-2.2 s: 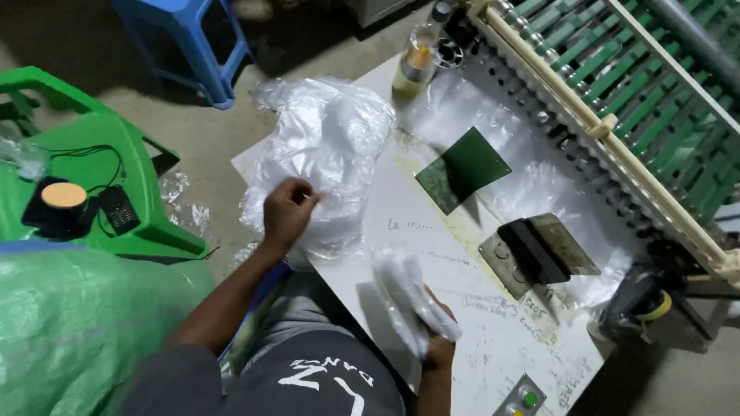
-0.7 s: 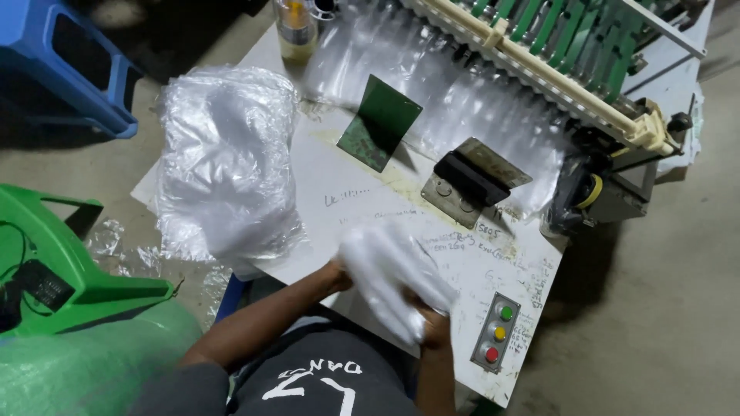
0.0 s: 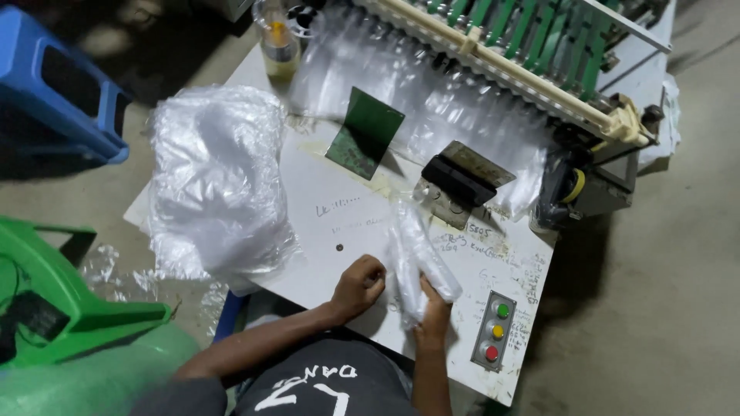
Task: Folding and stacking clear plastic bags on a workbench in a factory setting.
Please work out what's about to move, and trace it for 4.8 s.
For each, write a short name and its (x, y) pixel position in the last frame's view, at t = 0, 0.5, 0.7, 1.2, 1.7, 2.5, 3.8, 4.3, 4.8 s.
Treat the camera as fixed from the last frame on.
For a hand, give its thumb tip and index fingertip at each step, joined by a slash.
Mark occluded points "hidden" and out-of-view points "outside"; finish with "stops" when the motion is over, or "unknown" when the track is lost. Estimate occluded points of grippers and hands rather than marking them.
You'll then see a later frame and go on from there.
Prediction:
folded bundle of clear plastic bags: (416, 263) (389, 250) (376, 257) (391, 245) (376, 297) (377, 302) (386, 240) (432, 309) outside
single clear wrapper bag: (405, 260) (399, 265) (387, 266) (399, 248) (378, 289) (377, 299) (386, 240) (432, 309) outside
left hand: (380, 276)/(382, 277) (419, 349)/(427, 335) (416, 322)/(417, 294) (377, 253)/(378, 227) (381, 262)/(386, 252) (389, 266)/(383, 263) (407, 269)/(407, 269) (423, 263)/(423, 255) (410, 270)/(408, 270)
right hand: (421, 280)/(426, 268) (417, 259)/(405, 257) (419, 276)/(426, 263) (390, 246)/(412, 223) (402, 253)/(401, 249) (400, 265)/(403, 272) (444, 255)/(442, 265) (444, 305)/(461, 296) outside

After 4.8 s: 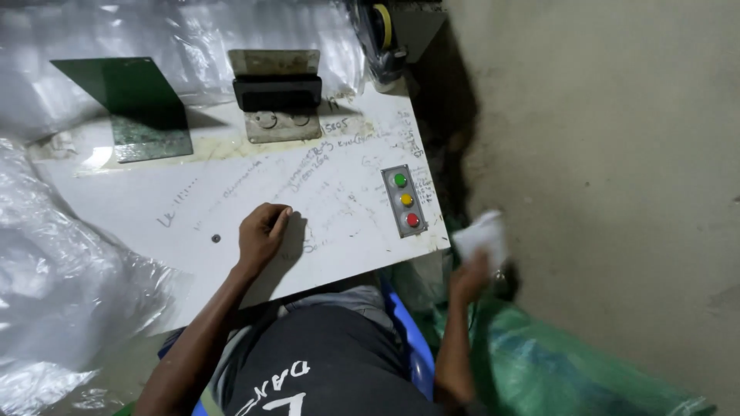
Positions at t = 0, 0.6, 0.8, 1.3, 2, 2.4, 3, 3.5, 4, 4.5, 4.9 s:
stack of clear plastic bags: (98, 46) (98, 46) (98, 46) (98, 46) (98, 46) (60, 33) (149, 125) (265, 232) (275, 201) (257, 207) (267, 210)
stack of clear plastic bags: (277, 35) (277, 35) (277, 35) (277, 35) (277, 35) (256, 33) (361, 138) (348, 157) stops
left hand: (289, 207)/(289, 207) (284, 219)/(281, 226) (279, 217)/(278, 225) (92, 162)/(78, 153) outside/(21, 67) outside/(27, 48) (134, 171)/(106, 134) (211, 219)/(225, 218) (192, 258)/(220, 218) (213, 208)/(202, 194) (211, 217)/(221, 222)
right hand: (454, 274)/(479, 259) (460, 157)/(458, 154) (344, 143)/(339, 139) (325, 128)/(324, 126) (323, 8)/(340, 29) (303, 42)/(316, 39) (360, 217)/(346, 166) (288, 184)/(268, 205) (293, 199)/(288, 202) (269, 231)/(228, 217) (274, 215)/(268, 205)

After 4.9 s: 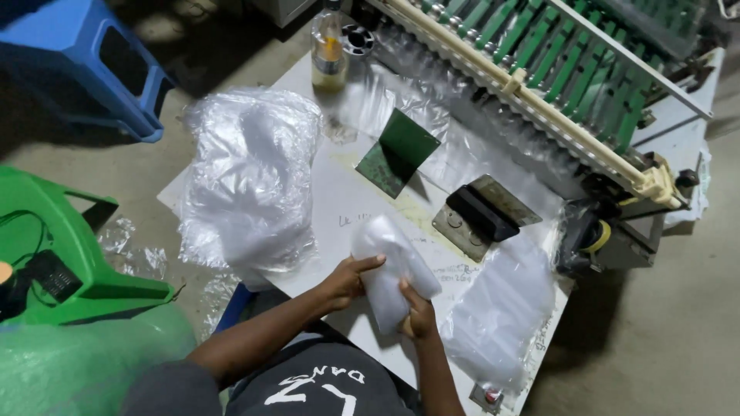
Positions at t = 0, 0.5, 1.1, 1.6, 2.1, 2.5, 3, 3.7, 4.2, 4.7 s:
stack of clear plastic bags: (393, 272) (382, 273) (444, 299) (420, 298) (419, 297) (415, 286) (403, 263) (369, 257) (377, 242) (389, 248)
single clear wrapper bag: hidden (245, 183) (397, 278) (409, 274) (410, 293) (414, 281) (403, 269) (370, 257) (391, 246) (405, 253)
left hand: (387, 255)/(381, 260) (301, 213)/(295, 204) (375, 239)/(383, 243) (380, 255)/(383, 257) (397, 262)/(393, 259) (384, 268)/(394, 248) (421, 304)/(419, 302) (376, 251)/(378, 225) (372, 240)/(374, 215) (366, 239)/(367, 219)
right hand: (404, 285)/(404, 272) (394, 316)/(393, 267) (447, 314)/(463, 307) (437, 343)/(421, 302) (433, 319)/(437, 305) (418, 302)/(418, 285) (426, 279)/(420, 276) (406, 245)/(385, 245) (336, 237)/(357, 205) (548, 298)/(560, 298)

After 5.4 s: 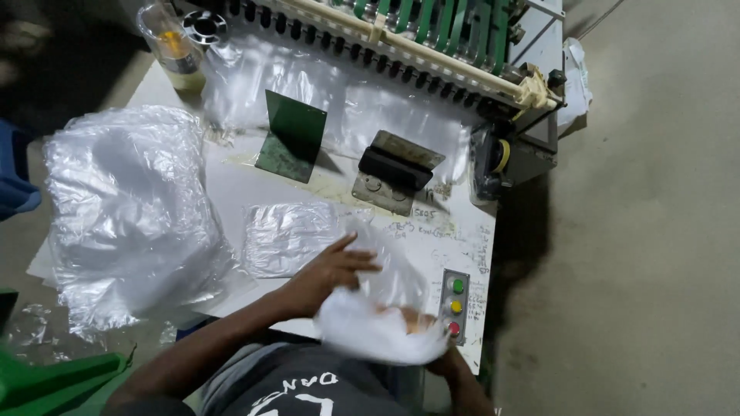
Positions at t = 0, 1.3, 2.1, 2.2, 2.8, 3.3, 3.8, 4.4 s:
stack of clear plastic bags: (291, 239) (291, 239) (291, 239) (291, 239) (288, 276) (268, 302) (372, 290) (348, 292)
stack of clear plastic bags: (384, 306) (306, 269) (292, 246) (286, 241) (296, 246) (293, 272) (389, 270) (363, 279)
single clear wrapper bag: (303, 239) (303, 239) (303, 239) (303, 239) (284, 279) (264, 308) (371, 293) (346, 293)
single clear wrapper bag: hidden hidden hidden hidden hidden (140, 224) (326, 269) (326, 264)
left hand: (352, 319)/(371, 285) (280, 290)/(274, 246) (290, 243)/(281, 214) (284, 241)/(266, 214) (283, 248)/(247, 221) (145, 250)/(126, 253) (291, 245)/(299, 247) (304, 264)/(290, 244)
right hand: (414, 341)/(416, 328) (342, 268)/(337, 254) (261, 248)/(268, 215) (292, 240)/(313, 209) (309, 257)/(314, 246) (311, 290)/(298, 268) (391, 280)/(404, 282) (375, 304)/(372, 281)

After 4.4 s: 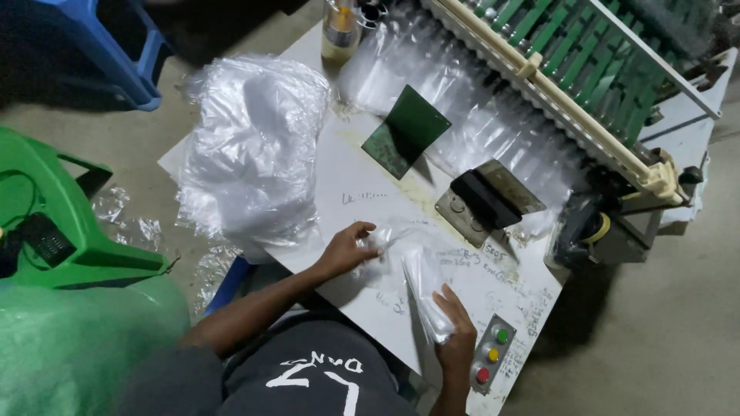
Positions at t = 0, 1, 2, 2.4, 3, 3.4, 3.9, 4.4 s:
stack of clear plastic bags: (422, 295) (370, 279) (417, 252) (430, 244) (424, 242) (407, 264) (399, 298) (409, 301)
stack of clear plastic bags: (432, 289) (390, 261) (403, 244) (394, 240) (403, 243) (392, 268) (379, 303) (375, 306)
single clear wrapper bag: (422, 295) (370, 279) hidden hidden hidden hidden hidden hidden
single clear wrapper bag: (399, 260) (362, 267) (397, 249) (397, 253) (411, 249) (396, 259) (379, 300) (376, 304)
left hand: (381, 252)/(373, 228) (371, 246)/(370, 244) (410, 284)/(410, 282) (430, 329)/(436, 324) (383, 250)/(397, 221) (376, 265)/(374, 258) (397, 264)/(392, 245) (394, 267)/(388, 266)
right hand: (430, 317)/(436, 294) (403, 288)/(400, 280) (413, 272)/(415, 260) (442, 249)/(427, 236) (350, 228)/(374, 201) (389, 270)/(402, 248) (414, 268)/(417, 257) (420, 275)/(417, 277)

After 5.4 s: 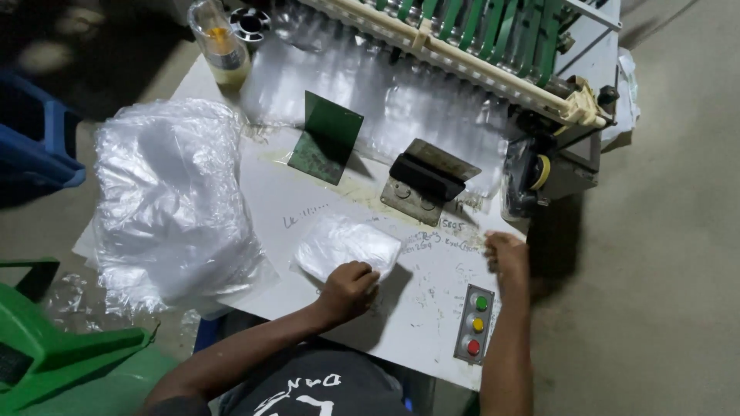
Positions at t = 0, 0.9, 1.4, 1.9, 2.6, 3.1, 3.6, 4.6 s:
stack of clear plastic bags: (347, 251) (487, 300) hidden hidden hidden hidden hidden hidden
stack of clear plastic bags: (347, 251) (487, 300) hidden hidden hidden hidden hidden hidden
single clear wrapper bag: (347, 251) (487, 300) hidden hidden hidden hidden hidden hidden
left hand: (374, 279)/(375, 276) (371, 260)/(365, 244) (365, 266)/(364, 260) (363, 265)/(359, 266) (266, 167)/(267, 173) (244, 96)/(259, 128) (243, 64)/(252, 90) (296, 70)/(279, 77)
right hand: (487, 235)/(486, 236) (478, 310)/(489, 315) (446, 387)/(458, 389) (481, 280)/(477, 283) (362, 245)/(364, 258) (363, 247)/(366, 259) (482, 203)/(493, 206) (473, 166)/(489, 166)

